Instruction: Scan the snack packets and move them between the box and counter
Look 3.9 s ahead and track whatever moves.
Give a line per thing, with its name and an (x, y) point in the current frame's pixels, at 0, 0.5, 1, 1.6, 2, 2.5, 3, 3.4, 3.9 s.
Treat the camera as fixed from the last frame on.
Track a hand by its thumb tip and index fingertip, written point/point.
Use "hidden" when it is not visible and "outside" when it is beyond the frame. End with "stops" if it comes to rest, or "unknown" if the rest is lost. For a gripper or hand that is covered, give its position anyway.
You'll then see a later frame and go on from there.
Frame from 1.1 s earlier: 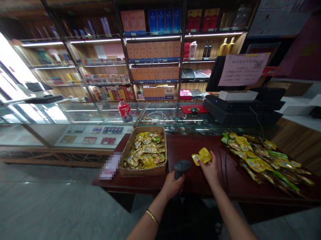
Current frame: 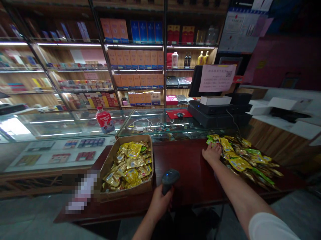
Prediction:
gold snack packet: hidden (183, 164) (186, 164) (187, 162) (141, 157) hidden hidden hidden hidden
green snack packet: (210, 139) (210, 139) (210, 139) (210, 139) (210, 139) (209, 141) (192, 162) (186, 164) (187, 165)
right hand: (201, 147)/(207, 141) (187, 166)/(189, 158) (188, 165)/(189, 161) (186, 161)/(189, 159) (147, 149)/(149, 146) (199, 149)/(203, 144) (186, 168)/(186, 162) (188, 166)/(190, 161) (188, 167)/(190, 163)

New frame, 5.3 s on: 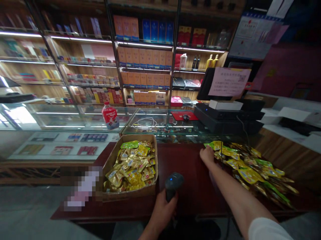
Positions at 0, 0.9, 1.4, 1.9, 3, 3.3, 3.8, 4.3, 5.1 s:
green snack packet: (209, 145) (196, 181) (200, 179) (199, 180) (125, 170) stops
yellow snack packet: hidden (215, 149) (215, 149) (215, 149) (215, 149) (212, 146) (193, 172) (198, 169) (195, 169)
left hand: (179, 193)/(176, 197) (181, 196)/(176, 199) (183, 199)/(179, 201) (182, 199)/(178, 201) (180, 194)/(176, 197) (180, 193)/(176, 196) (181, 194)/(176, 198) (183, 199)/(180, 198) (181, 196)/(178, 198)
right hand: (200, 146)/(204, 143) (194, 177)/(202, 170) (202, 176)/(202, 173) (201, 177)/(201, 173) (183, 150)/(186, 146) (199, 148)/(204, 144) (194, 176)/(197, 169) (203, 175)/(198, 166) (196, 170)/(195, 162)

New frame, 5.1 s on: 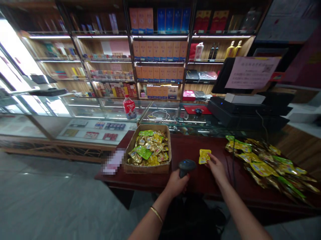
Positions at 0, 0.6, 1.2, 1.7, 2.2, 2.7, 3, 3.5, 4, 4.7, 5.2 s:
yellow snack packet: (205, 157) (156, 143) hidden hidden hidden hidden hidden hidden hidden hidden hidden
gold snack packet: hidden hidden (225, 149) (204, 156) (201, 154) (202, 154) (202, 155) (158, 137) stops
yellow snack packet: hidden hidden hidden (236, 145) (236, 145) (236, 145) (236, 145) (236, 145) (235, 143) (213, 160) (212, 159)
right hand: (206, 157)/(205, 150) (190, 144)/(191, 141) (214, 153)/(219, 147) (203, 158)/(212, 151) (206, 159)/(205, 150) (203, 159)/(203, 151) (204, 157)/(204, 150) (174, 132)/(175, 130) (220, 141)/(225, 138) (215, 164)/(223, 157) (216, 164)/(217, 157)

